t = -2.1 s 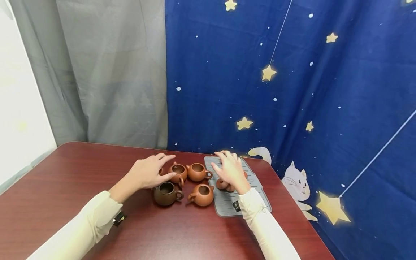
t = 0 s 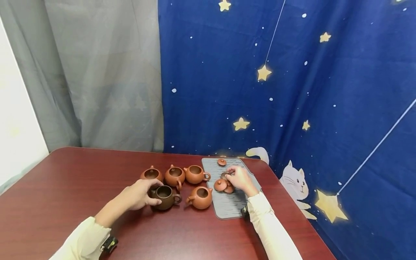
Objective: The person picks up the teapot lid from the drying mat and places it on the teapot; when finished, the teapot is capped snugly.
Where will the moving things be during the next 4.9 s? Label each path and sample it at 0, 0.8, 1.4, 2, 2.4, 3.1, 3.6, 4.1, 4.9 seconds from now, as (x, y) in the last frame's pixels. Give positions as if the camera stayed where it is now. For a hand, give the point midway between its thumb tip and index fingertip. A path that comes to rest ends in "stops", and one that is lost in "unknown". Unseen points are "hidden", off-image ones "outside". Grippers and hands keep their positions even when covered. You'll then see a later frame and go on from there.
dark brown teapot lid: (225, 176) (225, 176) (225, 177) (225, 176) (220, 172) (205, 176) (196, 183) (186, 186) (175, 186)
right hand: (222, 174) (222, 176) (222, 175) (222, 174) (218, 170) (203, 174) (194, 181) (183, 183) (172, 184)

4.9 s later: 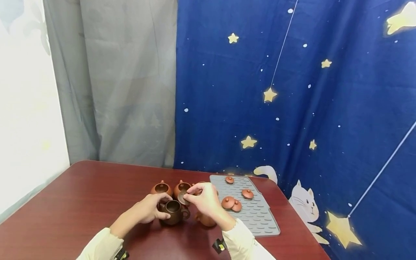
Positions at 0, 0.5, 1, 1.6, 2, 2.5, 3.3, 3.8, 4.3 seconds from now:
dark brown teapot lid: (184, 198) (180, 197) (176, 200) (173, 203) stops
right hand: (181, 196) (178, 196) (174, 199) (170, 201) (169, 202) (169, 203) (177, 204) (196, 198) (209, 196)

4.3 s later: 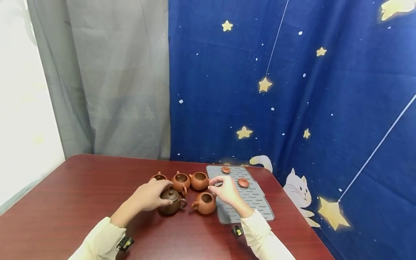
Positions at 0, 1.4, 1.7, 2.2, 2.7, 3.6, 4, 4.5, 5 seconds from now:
left hand: (168, 195) (202, 200) stops
right hand: (205, 186) (230, 184) (229, 179) (225, 171) stops

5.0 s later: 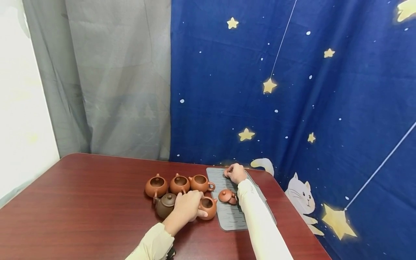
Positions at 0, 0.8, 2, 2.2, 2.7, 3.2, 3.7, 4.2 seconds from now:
small terracotta teapot lid: (228, 173) (225, 170) (215, 186) (214, 188) (209, 196) (208, 198) stops
right hand: (224, 173) (220, 170) (213, 186) (212, 189) (206, 196) (206, 198) (207, 201) (206, 201)

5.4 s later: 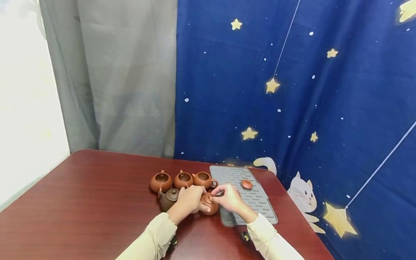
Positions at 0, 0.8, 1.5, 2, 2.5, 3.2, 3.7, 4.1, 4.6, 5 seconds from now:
terracotta teapot lid: (226, 193) (226, 193) (226, 193) (226, 193) (226, 192) (226, 193) (226, 193) (225, 190) (218, 184) (209, 179)
left hand: (204, 204) (202, 195) (168, 175) (154, 177) stops
right hand: (207, 198) (218, 195) (225, 193) (227, 192) (222, 189) (223, 192) (222, 192) (222, 189) (216, 182) (206, 177)

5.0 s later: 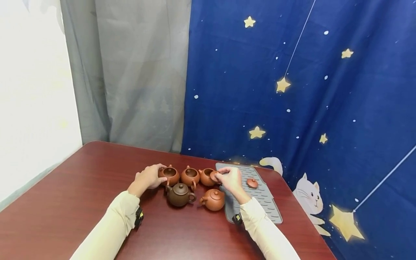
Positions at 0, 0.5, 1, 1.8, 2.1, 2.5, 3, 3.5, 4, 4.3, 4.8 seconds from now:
terracotta teapot lid: (216, 176) (204, 172) (193, 170) (178, 170) (176, 168) (174, 168) (172, 168) (169, 170) stops
right hand: (213, 174) (201, 169) (190, 167) (175, 169) (174, 168) (172, 167) (170, 167) (167, 169) (165, 169) (165, 169) (173, 175)

